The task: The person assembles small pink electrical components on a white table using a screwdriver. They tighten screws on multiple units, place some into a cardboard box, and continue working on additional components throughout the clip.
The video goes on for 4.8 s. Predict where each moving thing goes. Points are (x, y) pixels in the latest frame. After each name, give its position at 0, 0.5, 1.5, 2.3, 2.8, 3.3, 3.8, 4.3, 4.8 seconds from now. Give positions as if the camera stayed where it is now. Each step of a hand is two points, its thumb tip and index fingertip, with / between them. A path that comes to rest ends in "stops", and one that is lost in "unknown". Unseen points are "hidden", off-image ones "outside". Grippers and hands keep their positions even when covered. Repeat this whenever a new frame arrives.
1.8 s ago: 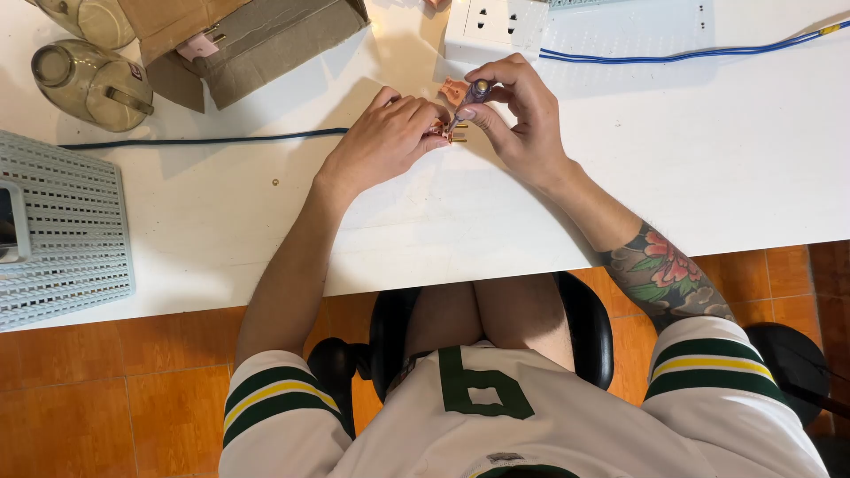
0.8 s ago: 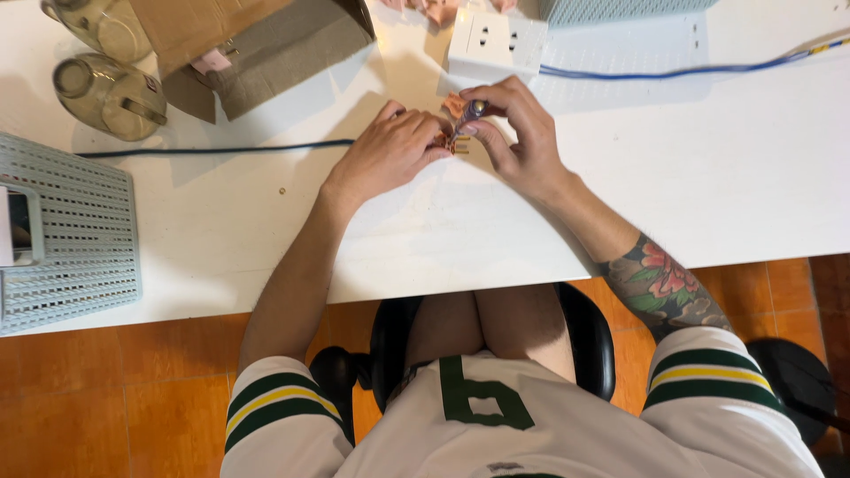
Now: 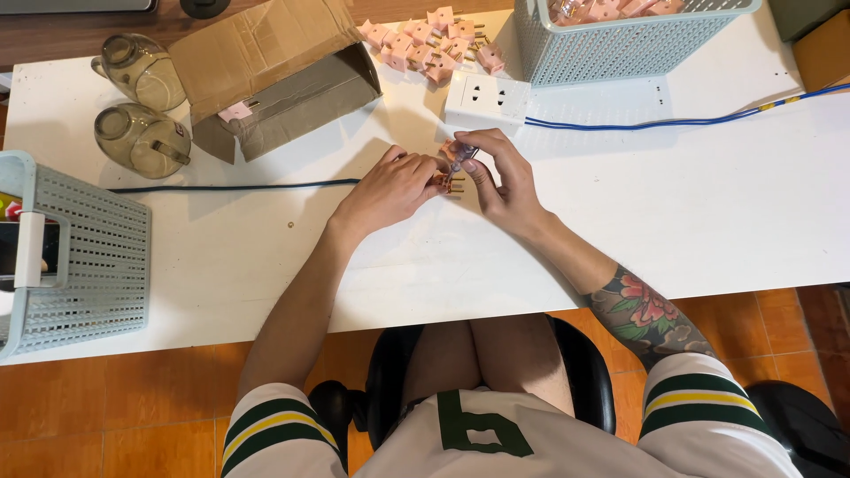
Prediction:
small purple-handled screwdriver: (461, 158) (498, 121) (466, 145) (452, 158) (451, 158) (452, 152) (450, 160) stops
left hand: (445, 191)/(438, 175) (414, 162)/(413, 143) (445, 192)/(438, 186) (440, 194)/(439, 192) (436, 193)/(435, 194) stops
right hand: (469, 159)/(459, 134) (498, 133)/(495, 93) (459, 152)/(469, 126) (456, 161)/(451, 148) (445, 161)/(436, 142) (459, 143)/(442, 126) (453, 155)/(439, 138) (454, 156)/(436, 135) (458, 157)/(446, 137)

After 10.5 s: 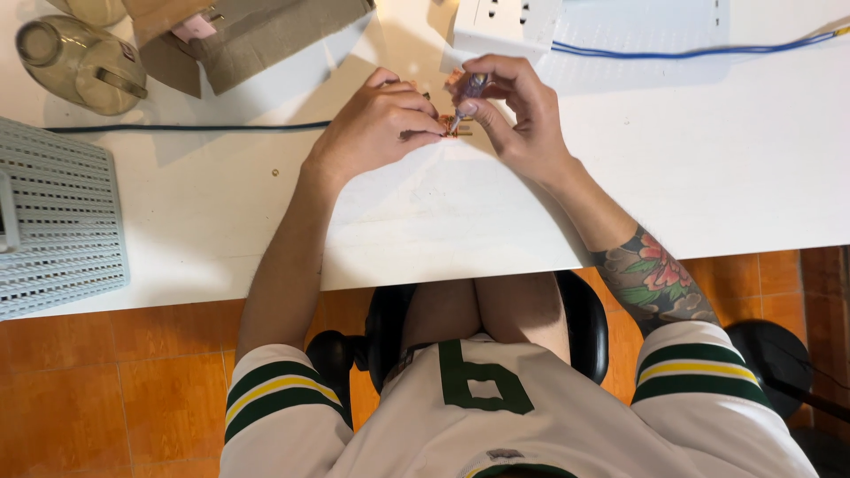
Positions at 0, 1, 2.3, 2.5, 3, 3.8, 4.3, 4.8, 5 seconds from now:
small purple-handled screwdriver: (469, 94) (464, 118) (463, 115) (462, 111) (463, 111) (485, 111) (481, 112) (483, 121) (476, 119)
left hand: (444, 138)/(444, 135) (440, 139)/(440, 142) (439, 137)/(439, 141) (439, 143)/(440, 141) (441, 143)/(445, 136) (438, 142)/(427, 128) stops
right hand: (461, 104)/(470, 68) (464, 114)/(447, 88) (458, 119)/(448, 99) (452, 121)/(445, 91) (455, 121)/(448, 89) (450, 123)/(459, 108) (450, 126)/(454, 112) (444, 144)/(450, 115) (445, 145)/(451, 117)

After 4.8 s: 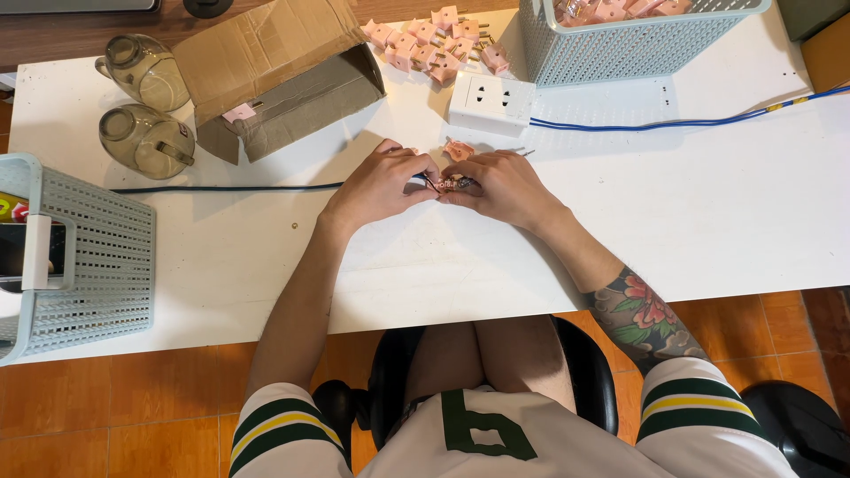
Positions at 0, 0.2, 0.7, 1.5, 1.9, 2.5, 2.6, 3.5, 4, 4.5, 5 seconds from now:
small purple-handled screwdriver: (475, 179) (470, 178) (474, 175) (485, 158) (488, 147) (497, 134) (500, 129) (471, 147) (468, 149) (461, 160) (460, 159)
left hand: (438, 197)/(429, 184) (437, 197)/(430, 186) (421, 177)/(427, 176) (416, 165)/(414, 156) (449, 179)/(445, 165) (451, 185)/(446, 178) stops
right hand: (443, 198)/(447, 175) (444, 200)/(449, 176) (442, 189)/(454, 178) (480, 173)/(465, 150) (485, 159)/(470, 145) (488, 139)/(473, 127) (488, 140)/(474, 117) (471, 147)/(469, 134) (461, 157)/(467, 130) (455, 162)/(451, 143) (461, 159)/(449, 137)

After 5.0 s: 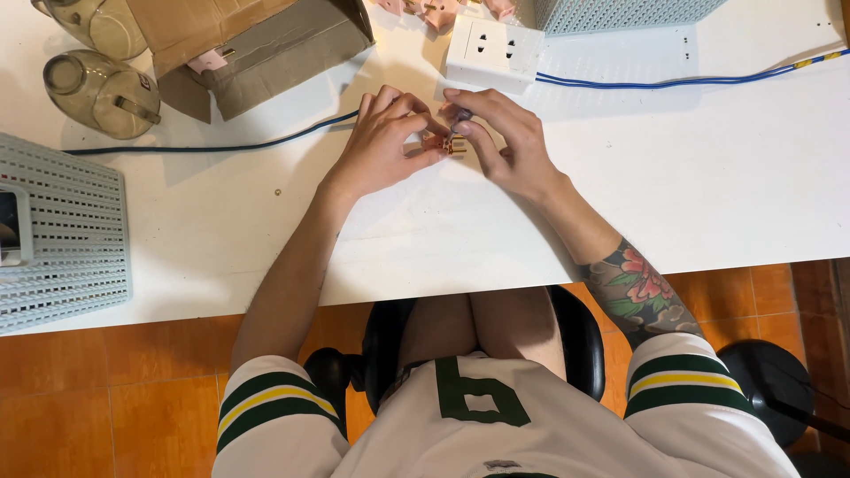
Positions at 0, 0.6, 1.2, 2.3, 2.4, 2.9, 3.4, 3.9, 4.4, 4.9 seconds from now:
small purple-handled screwdriver: (460, 121) (463, 127) (464, 125) (466, 120) (474, 117) (500, 80) (473, 89) (461, 91) stops
pink plug cover: (448, 112) (448, 112) (448, 112) (448, 112) (448, 112) (448, 112) (448, 112) (452, 110) (448, 118) (441, 132)
left hand: (447, 154)/(443, 139) (442, 159)/(438, 141) (445, 156)/(435, 141) (445, 154)/(440, 140) (446, 156)/(441, 141) (433, 153)/(425, 117) (375, 102)/(391, 101) (412, 101)/(418, 88) (434, 123)/(437, 113) (409, 98)/(410, 87)
right hand: (461, 121)/(448, 95) (456, 121)/(444, 95) (454, 119)/(439, 99) (447, 120)/(442, 99) (453, 116)/(453, 93) (505, 81)/(504, 80) (498, 105)/(488, 97) (460, 117)/(472, 107) (450, 129)/(445, 112) (439, 154)/(442, 122)

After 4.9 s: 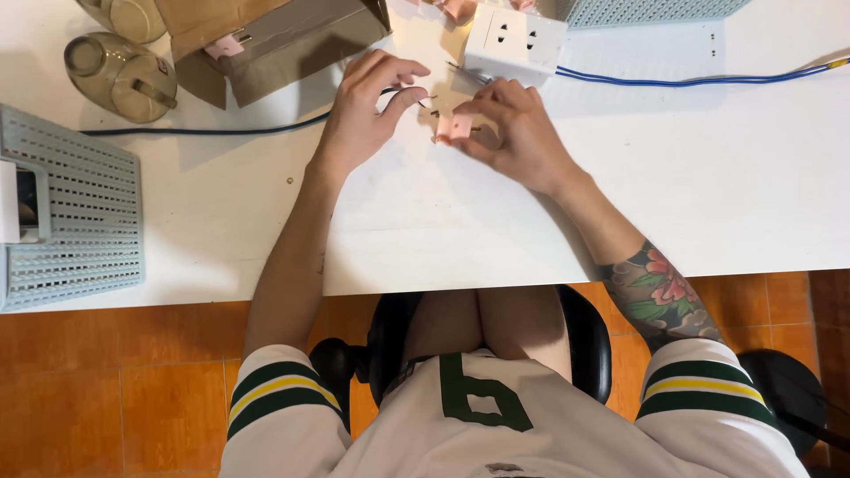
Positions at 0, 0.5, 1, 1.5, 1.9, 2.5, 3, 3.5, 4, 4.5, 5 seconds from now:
pink plug body with brass prongs: (452, 134) (453, 136) (451, 130) (445, 97) (401, 52) (403, 44) (413, 54) (432, 72) (447, 85) (454, 88) (439, 75)
pink plug cover: (454, 125) (454, 131) (452, 126) (442, 94) (394, 54) (393, 45) (409, 52) (430, 69) (446, 85) (452, 89) (436, 76)
left hand: (424, 89)/(425, 77) (432, 126)/(434, 109) (435, 102)/(440, 98) (453, 102)/(455, 76) (393, 51)/(399, 29) (392, 52)/(393, 21) (404, 58)/(404, 29) (426, 80)/(428, 51) (442, 101)/(447, 68) (446, 100)/(436, 48) (431, 94)/(438, 75)
right hand: (452, 148)/(456, 115) (456, 151)/(455, 118) (451, 148)/(460, 119) (454, 113)/(460, 82) (458, 102)/(456, 98) (433, 112)/(442, 106) (442, 120)/(445, 112) (449, 104)/(453, 98) (455, 97)/(463, 87) (449, 92)/(452, 72) (477, 58)/(455, 72)

